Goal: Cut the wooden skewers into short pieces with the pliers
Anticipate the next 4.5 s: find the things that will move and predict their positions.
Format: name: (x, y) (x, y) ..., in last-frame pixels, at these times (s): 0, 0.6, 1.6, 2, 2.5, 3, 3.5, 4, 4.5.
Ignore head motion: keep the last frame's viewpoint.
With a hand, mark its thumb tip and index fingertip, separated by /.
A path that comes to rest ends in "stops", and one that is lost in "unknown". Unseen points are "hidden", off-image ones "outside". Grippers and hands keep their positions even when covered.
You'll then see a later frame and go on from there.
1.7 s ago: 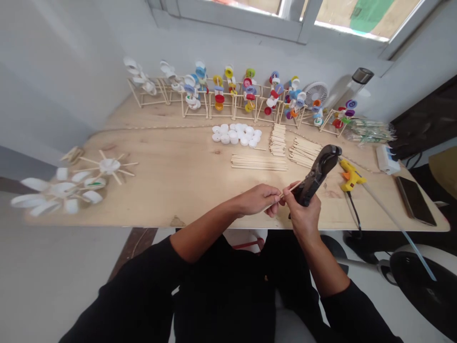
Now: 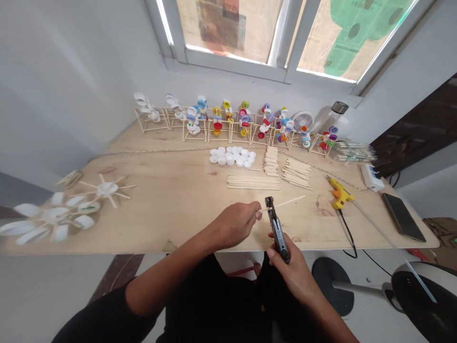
wooden skewer: (281, 204) (282, 206) (284, 204) (283, 205) (284, 204) (290, 207) stops
left hand: (257, 215)/(258, 223) (260, 215)/(259, 225) (261, 214)/(263, 214) (255, 213)/(257, 217) (260, 211)/(262, 210) (262, 214)/(268, 213) (266, 214)/(260, 226) (261, 212)/(266, 209) (264, 213)/(265, 221)
right hand: (269, 250)/(268, 237) (268, 249)/(267, 239) (268, 245)/(269, 244) (266, 243)/(267, 248) (265, 241)/(266, 245) (270, 244)/(271, 242) (270, 246)/(273, 248) (269, 241)/(273, 248) (271, 243)/(273, 241)

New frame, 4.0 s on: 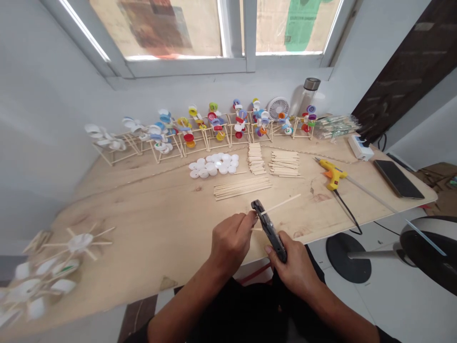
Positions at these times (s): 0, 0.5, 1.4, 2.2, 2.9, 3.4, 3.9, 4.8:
left hand: (251, 222)/(257, 215) (253, 224)/(257, 231) (254, 220)/(256, 230) (254, 218)/(254, 227) (252, 217)/(252, 229) (251, 218)/(256, 216) (253, 216)/(252, 230) (254, 216)/(259, 216)
right hand: (268, 247)/(275, 252) (270, 250)/(273, 246) (270, 247)/(276, 250) (270, 243)/(275, 246) (268, 245)/(273, 248) (266, 243)/(273, 246) (271, 244)/(275, 245) (271, 240)/(275, 242)

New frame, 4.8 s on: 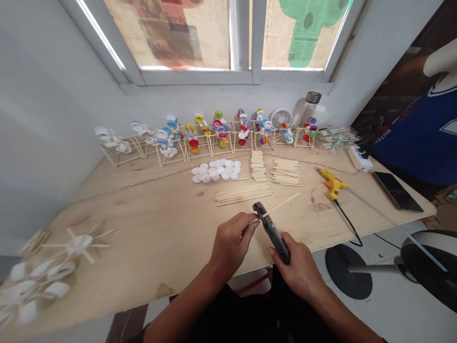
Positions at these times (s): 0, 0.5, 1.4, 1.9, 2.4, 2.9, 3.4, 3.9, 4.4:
black pliers: (271, 232) (271, 233) (271, 228) (269, 223) (271, 224) (271, 225) (269, 224) (275, 233) (303, 237)
wooden skewer: (280, 206) (282, 207) (281, 203) (278, 199) (281, 198) (280, 197) (279, 194) (279, 194) (277, 202)
left hand: (256, 223)/(261, 223) (257, 222)/(252, 237) (259, 217)/(254, 231) (257, 215)/(261, 215) (262, 210)/(254, 226) (265, 208)/(257, 224) (261, 214)/(257, 225) (259, 201)/(253, 210) (272, 207)/(271, 208)
right hand: (271, 248)/(276, 250) (273, 252)/(276, 251) (272, 245)/(276, 246) (269, 242)/(274, 243) (272, 242)/(275, 239) (273, 241)/(278, 242) (271, 241)/(277, 246) (279, 255)/(283, 255) (304, 260)/(302, 259)

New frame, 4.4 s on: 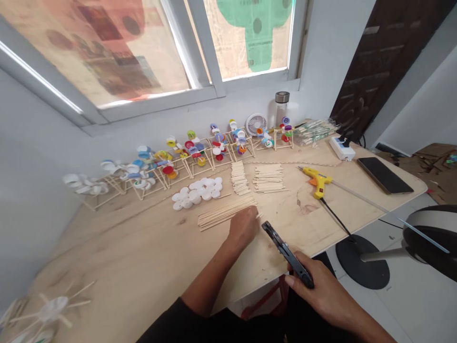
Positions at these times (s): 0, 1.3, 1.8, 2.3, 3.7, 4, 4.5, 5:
black pliers: (287, 252) (300, 244) (296, 249) (294, 251) (283, 258) (276, 258) (269, 264) (268, 262)
wooden skewer: (258, 215) (278, 199) stops
wooden skewer: hidden hidden hidden hidden (193, 230) (205, 226) (239, 234) (254, 236)
left hand: (257, 220)/(256, 221) (224, 208)/(226, 211) (218, 205)/(220, 207) (203, 209)/(213, 203) (206, 243)/(212, 239) (216, 247)/(223, 245) (232, 267)/(240, 272) (228, 279)/(243, 279)
right hand: (288, 280)/(288, 278) (294, 266)/(291, 264) (287, 275)/(286, 271) (285, 276)/(284, 270) (277, 288)/(276, 282) (272, 289)/(272, 281) (270, 293)/(269, 283) (267, 294)/(266, 282)

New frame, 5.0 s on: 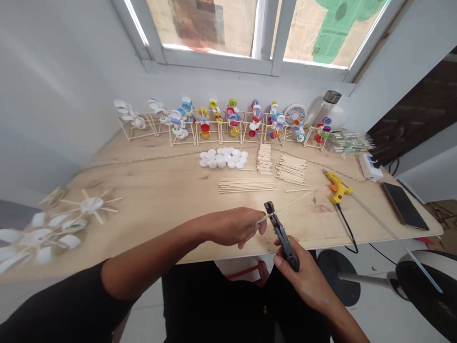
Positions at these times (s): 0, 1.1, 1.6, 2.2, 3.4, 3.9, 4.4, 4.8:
black pliers: (281, 235) (281, 231) (282, 230) (280, 234) (275, 232) stops
wooden skewer: (283, 208) (275, 212) (275, 212) (288, 211) (293, 209) stops
left hand: (252, 233)/(264, 238) (251, 229)/(265, 235) (252, 228)/(266, 233) (254, 227)/(264, 233) (260, 219)/(269, 216) (259, 217)/(267, 219) (260, 216)/(268, 212) (262, 216)/(271, 214)
right hand: (277, 259)/(275, 250) (275, 252)/(275, 252) (275, 249)/(277, 254) (275, 250)/(278, 256) (272, 247)/(276, 247) stops

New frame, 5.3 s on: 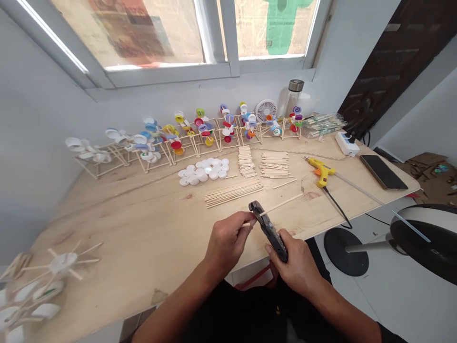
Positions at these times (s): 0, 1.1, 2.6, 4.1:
black pliers: (268, 231) (267, 227) (263, 226) (304, 216)
wooden skewer: (278, 206) (277, 202) hidden (295, 176)
left hand: (252, 222)/(257, 223) (251, 221)/(258, 218) (247, 215)/(248, 222) (291, 177)/(288, 180)
right hand: (268, 247)/(276, 250) (268, 245)/(275, 248) (265, 247)/(270, 248) (297, 230)/(294, 235)

